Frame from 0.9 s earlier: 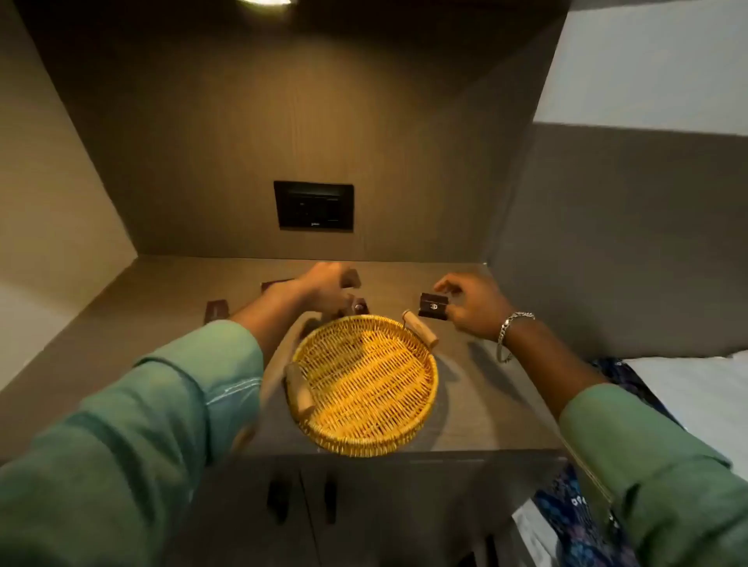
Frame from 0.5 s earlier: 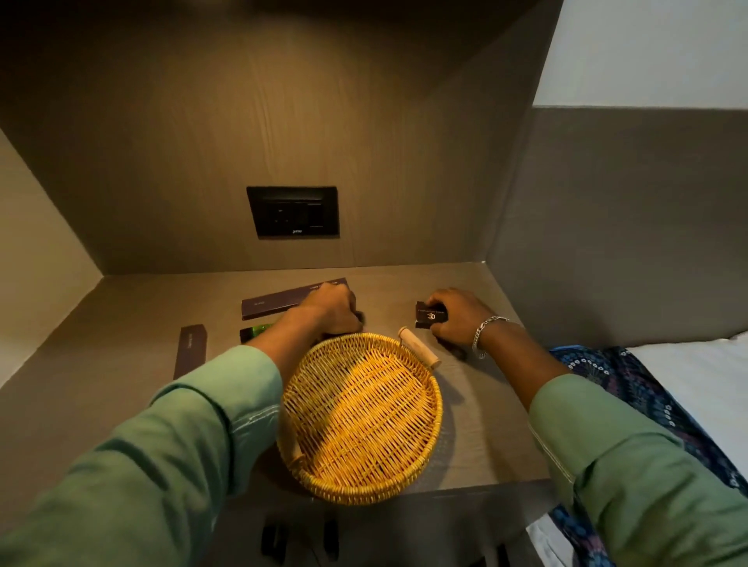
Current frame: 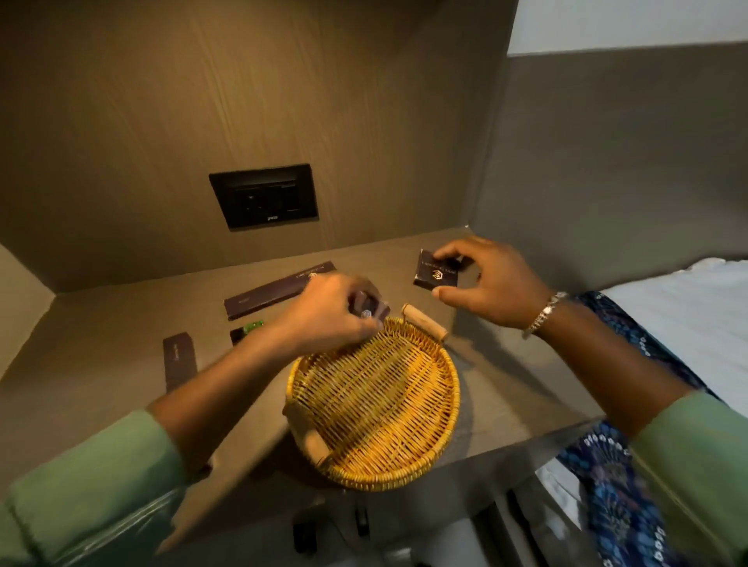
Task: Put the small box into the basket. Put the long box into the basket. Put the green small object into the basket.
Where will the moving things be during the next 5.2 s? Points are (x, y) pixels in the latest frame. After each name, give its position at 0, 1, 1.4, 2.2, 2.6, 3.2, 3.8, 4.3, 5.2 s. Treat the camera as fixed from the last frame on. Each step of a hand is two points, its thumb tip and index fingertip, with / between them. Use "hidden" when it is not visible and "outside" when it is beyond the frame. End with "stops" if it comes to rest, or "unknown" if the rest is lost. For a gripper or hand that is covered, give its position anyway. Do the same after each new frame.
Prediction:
small square brown box: (368, 306) (375, 385) stops
small square brown box: (437, 271) (418, 412) (418, 412) (418, 412) (418, 412) (418, 412) (416, 430) stops
long brown box: (181, 368) (181, 368) (183, 415) (316, 383) (321, 394) (316, 396) (325, 385) (328, 401) (324, 399)
long brown box: (278, 291) (278, 291) (259, 296) (317, 256) (350, 319) (367, 345) (376, 357) stops
left hand: (385, 330)/(385, 307) (188, 299)/(191, 301) (198, 354)/(174, 342) (312, 327)/(257, 306) (323, 344)/(269, 324) (353, 415)/(308, 358) (357, 411)/(303, 331) (359, 424)/(311, 334) (318, 438)/(305, 423)
right hand: (432, 302)/(435, 271) (349, 309)/(357, 300) (301, 295)/(289, 285) (339, 285)/(317, 224) (368, 344)/(339, 291) (376, 369)/(357, 312) (384, 423)/(379, 382) (392, 445)/(400, 393) (249, 344)/(226, 333)

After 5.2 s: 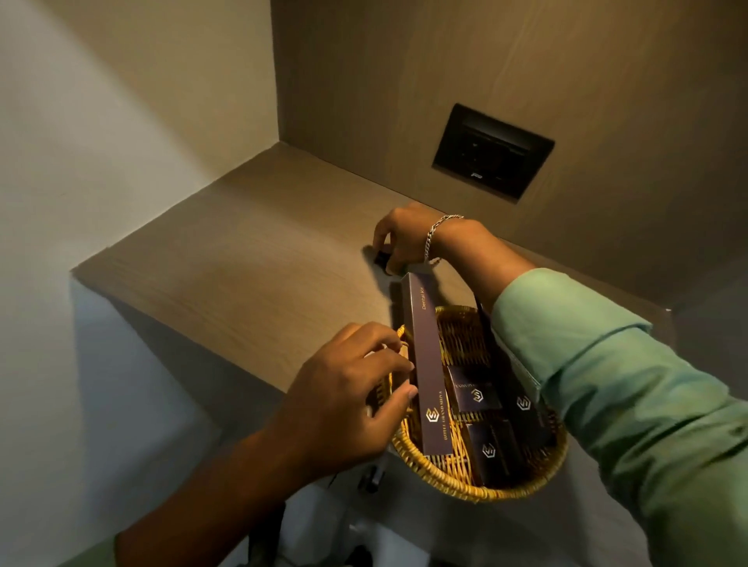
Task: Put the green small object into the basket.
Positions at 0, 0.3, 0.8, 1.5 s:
small green bottle with black cap: (385, 261) (436, 231) (458, 350) (474, 352)
left hand: (414, 389)/(408, 367) (412, 391)/(407, 368) (418, 407)/(412, 375) (423, 413)/(417, 373)
right hand: (388, 270)/(375, 248) (426, 237)/(421, 203) (469, 351)/(453, 329) (515, 333)/(515, 293)

